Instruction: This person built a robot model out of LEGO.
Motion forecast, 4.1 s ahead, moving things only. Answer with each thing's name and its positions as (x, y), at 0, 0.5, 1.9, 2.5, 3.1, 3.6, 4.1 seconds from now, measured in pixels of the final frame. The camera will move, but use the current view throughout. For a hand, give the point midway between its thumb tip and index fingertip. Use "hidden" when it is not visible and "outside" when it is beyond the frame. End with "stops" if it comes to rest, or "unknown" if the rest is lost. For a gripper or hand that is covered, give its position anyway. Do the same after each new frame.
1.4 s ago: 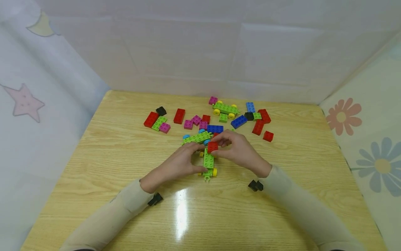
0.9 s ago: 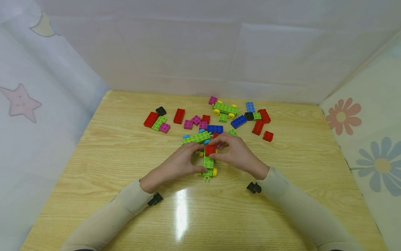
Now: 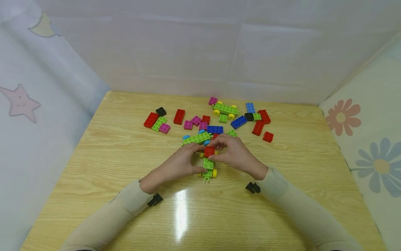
green yellow-wheeled car base with stacked bricks: (208, 165) (208, 165) (206, 166) (193, 167) (177, 161) (167, 153) (166, 150)
red square brick: (209, 151) (209, 152) (206, 153) (193, 155) (176, 149) (167, 141) (166, 139)
left hand: (202, 160) (202, 160) (199, 160) (185, 163) (168, 157) (159, 149) (158, 146)
right hand: (203, 154) (203, 154) (206, 148) (203, 140) (197, 137) (196, 136) (203, 126)

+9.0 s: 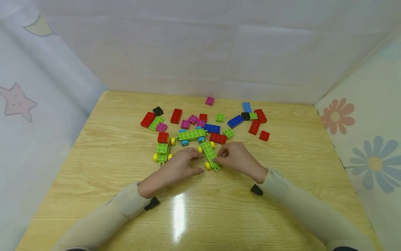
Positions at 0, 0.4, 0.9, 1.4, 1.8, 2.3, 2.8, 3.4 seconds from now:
right hand: (211, 160) (207, 163) (206, 162) (216, 153) (222, 145) (214, 128) (207, 107) (206, 100)

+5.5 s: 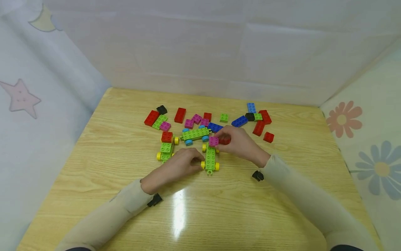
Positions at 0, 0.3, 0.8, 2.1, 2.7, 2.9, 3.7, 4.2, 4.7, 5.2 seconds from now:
magenta square brick: (214, 141) (212, 146) (211, 148) stops
right hand: (209, 143) (208, 149) (208, 151) (207, 152) (208, 151) (209, 150) (218, 146) (216, 137) (195, 122) (167, 116)

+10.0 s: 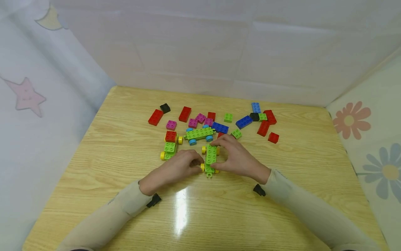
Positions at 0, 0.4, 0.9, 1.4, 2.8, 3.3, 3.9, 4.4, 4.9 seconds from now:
right hand: (205, 156) (205, 156) (204, 156) (205, 155) (211, 117) (208, 115) (207, 116) (208, 114) (211, 115)

